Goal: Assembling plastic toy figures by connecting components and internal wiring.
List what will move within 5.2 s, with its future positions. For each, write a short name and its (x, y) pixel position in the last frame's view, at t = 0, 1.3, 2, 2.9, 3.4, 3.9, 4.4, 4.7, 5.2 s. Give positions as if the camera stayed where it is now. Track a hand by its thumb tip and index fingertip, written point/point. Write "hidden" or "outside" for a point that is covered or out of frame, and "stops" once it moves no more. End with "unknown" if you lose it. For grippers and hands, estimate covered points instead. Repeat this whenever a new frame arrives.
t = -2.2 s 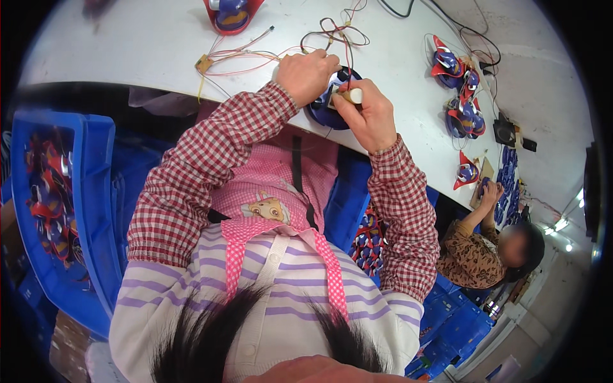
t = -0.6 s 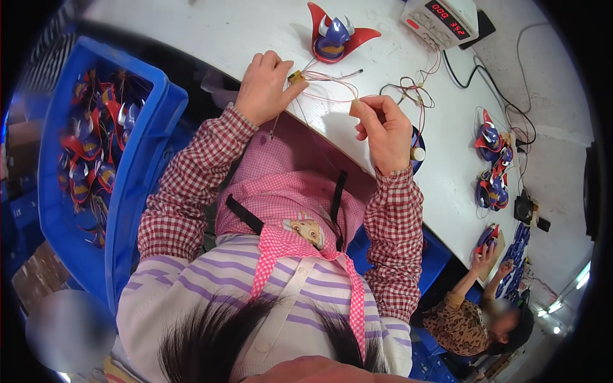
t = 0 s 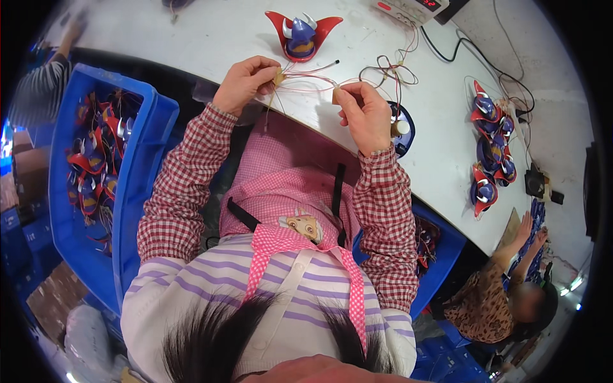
wire harness with circuit boards: (302, 82) (290, 86) (288, 83) (289, 82) (288, 79) (292, 84) (284, 82) (291, 76) (286, 75)
left hand: (278, 70)/(282, 70) (270, 134)/(265, 126) (260, 160)/(260, 154) (273, 111)/(269, 99) (260, 94)/(258, 84) (260, 79)/(260, 71) (276, 83)/(272, 76) (273, 74)/(269, 63) (254, 97)/(258, 81)
right hand: (339, 94)/(340, 94) (327, 107)/(329, 105) (328, 106)/(331, 105) (327, 105)/(331, 103) (325, 106)/(330, 103) (326, 102)/(334, 93) (299, 93)/(300, 81) (336, 94)/(338, 80) (333, 99)/(335, 92)

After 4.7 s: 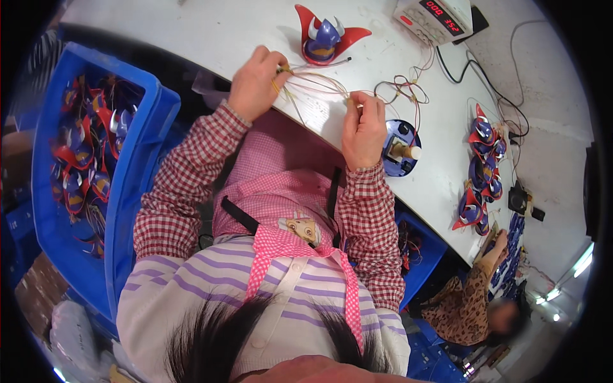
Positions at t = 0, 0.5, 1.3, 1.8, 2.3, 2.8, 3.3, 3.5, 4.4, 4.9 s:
wired test probe with white cap: (406, 151) (406, 151) (406, 151) (407, 146) (442, 149) stops
purple horned toy head with red collar: (323, 40) (323, 40) (323, 40) (323, 40) (323, 40) (347, 36) (357, 42) (397, 121) (25, 232) (57, 193)
round blue toy base: (398, 148) (398, 148) (398, 148) (400, 147) (403, 152) (403, 152) (403, 152) (399, 159) (33, 222) hidden
wire harness with circuit boards: (311, 82) (306, 80) (309, 85) (320, 82) (320, 82) (293, 62) (381, 104) (371, 167) (35, 225) hidden
left hand: (286, 74)/(284, 61) (271, 100)/(277, 83) (324, 110)/(323, 118) (387, 169)/(402, 124) (371, 118)/(363, 67) (341, 50)/(333, 16) (362, 59)/(364, 43) (391, 140)/(396, 111) (21, 245)/(17, 232) (53, 203)/(52, 196)
right hand: (351, 105)/(356, 92) (346, 109)/(349, 102) (336, 123)/(337, 115) (398, 149)/(412, 141) (452, 142)/(453, 141) (302, 71)/(299, 60) (375, 112)/(377, 103) (412, 143)/(416, 138) (286, 160)/(274, 113) (291, 180)/(287, 158)

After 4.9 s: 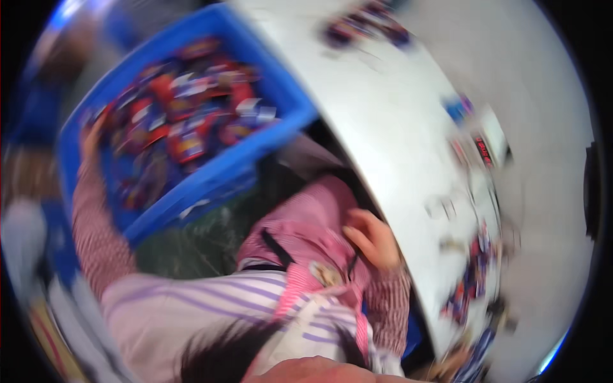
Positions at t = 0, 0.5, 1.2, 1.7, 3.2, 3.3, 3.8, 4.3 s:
wired test probe with white cap: (452, 245) (452, 245) (452, 245) (452, 245) (457, 238) (455, 236) (427, 229) (427, 229)
purple horned toy head with red collar: (457, 299) (457, 299) (451, 300) (442, 276) (406, 143) stops
round blue toy base: hidden hidden (451, 298) (441, 308) (419, 223) stops
wire harness with circuit boards: hidden hidden hidden (454, 291) (385, 172) stops
left hand: (93, 125)/(94, 117) (179, 52)/(177, 37) (441, 307)/(459, 290) (428, 278)/(460, 272) (414, 199)/(412, 189) (414, 201)/(411, 192) (411, 204)/(413, 197) (410, 205)/(412, 199)
right hand: (349, 230)/(351, 213) (463, 288)/(467, 285) (455, 290)/(455, 287) (449, 308)/(452, 298) (449, 234)/(452, 233) (450, 233)/(452, 229) (421, 227)/(430, 222) (421, 228)/(429, 223)

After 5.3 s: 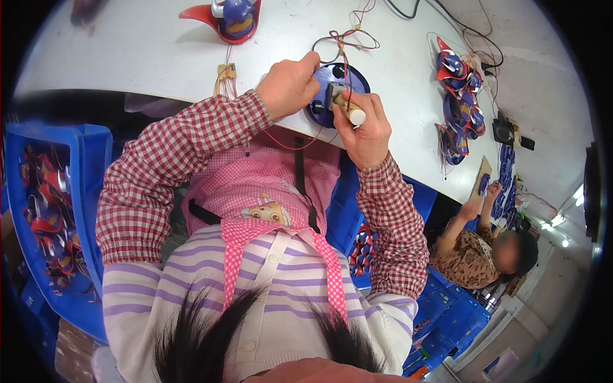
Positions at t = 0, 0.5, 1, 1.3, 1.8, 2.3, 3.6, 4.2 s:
wire harness with circuit boards: (226, 79) (226, 79) (228, 92) (229, 89) (226, 97) (226, 103) (238, 96) (251, 87)
left hand: (311, 79)/(312, 70) (277, 58)/(278, 50) (208, 137)/(195, 112) (230, 137)/(209, 110) (224, 141)/(236, 134) (215, 144)/(227, 135) (209, 102)/(208, 84) (231, 67)/(240, 57)
right hand: (338, 108)/(344, 94) (342, 109)/(362, 94) (246, 67)/(248, 61) (237, 62)/(243, 65) (242, 101)/(245, 88) (247, 154)/(247, 143) (259, 128)/(252, 121) (278, 107)/(265, 111)

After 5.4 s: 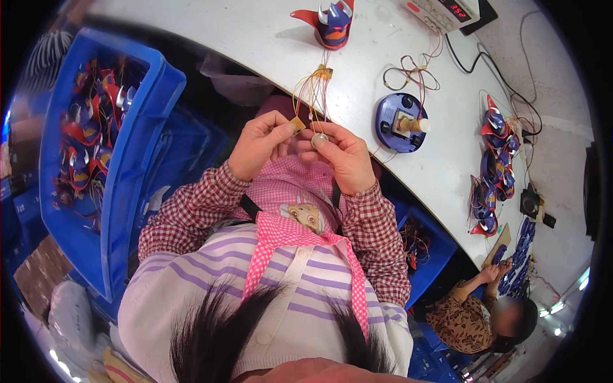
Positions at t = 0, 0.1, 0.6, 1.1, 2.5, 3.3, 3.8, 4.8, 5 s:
wired test probe with white cap: (411, 124) (411, 124) (411, 124) (411, 124) (411, 124) (411, 124) (409, 123) (456, 144) (456, 144)
purple horned toy head with red collar: (332, 26) (332, 26) (332, 26) (332, 26) (332, 26) (332, 26) (332, 26) (330, 19) (343, 18)
wire harness with circuit boards: (315, 94) (314, 92) (319, 88) (324, 90) (322, 89) (326, 86) (326, 86) (326, 86) (338, 101)
left hand: (288, 128)/(289, 134) (290, 125)/(290, 130) (291, 124)/(292, 124) (310, 121)/(308, 127) (305, 127)/(306, 133) (316, 141)/(311, 112) (388, 143)/(398, 94) (341, 46)/(314, 28) (350, 39)/(328, 17)
right hand: (319, 136)/(311, 124) (321, 134)/(315, 119) (342, 103)/(337, 84) (338, 137)/(340, 120) (324, 139)/(322, 131) (387, 156)/(412, 142) (396, 122)/(404, 116) (356, 81)/(364, 70) (332, 74)/(344, 69)

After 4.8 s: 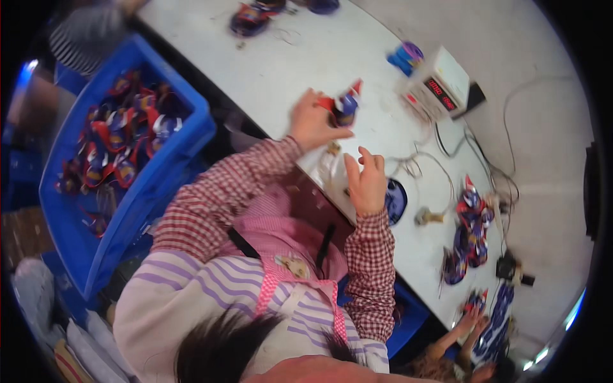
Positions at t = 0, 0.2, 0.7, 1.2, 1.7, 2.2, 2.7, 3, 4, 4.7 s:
purple horned toy head with red collar: (343, 108) (354, 108) (386, 158) (390, 184) (374, 159) (128, 128) (48, 200) (62, 207) hidden hidden
round blue toy base: (394, 201) (394, 201) (385, 203) (383, 206) (384, 184) (178, 126) (61, 198) (77, 209) hidden hidden
wire harness with circuit boards: (331, 163) (338, 178) (354, 215) (356, 214) (358, 214) (168, 194) (69, 216) (83, 226) hidden hidden
left hand: (347, 132)/(329, 112) (355, 127)/(341, 104) (386, 173)/(383, 168) (381, 196)/(383, 179) (375, 165)/(377, 156) (126, 136)/(137, 115) (48, 198)/(46, 193) (65, 208)/(65, 201) (392, 249)/(404, 230) (453, 250)/(451, 217)
right hand: (353, 165)/(362, 156) (335, 155)/(345, 152) (402, 189)/(407, 186) (398, 192)/(408, 186) (410, 176)/(405, 166) (377, 187)/(373, 182) (365, 189)/(363, 187) (358, 189)/(356, 187) (422, 267)/(425, 262) (449, 260)/(448, 260)

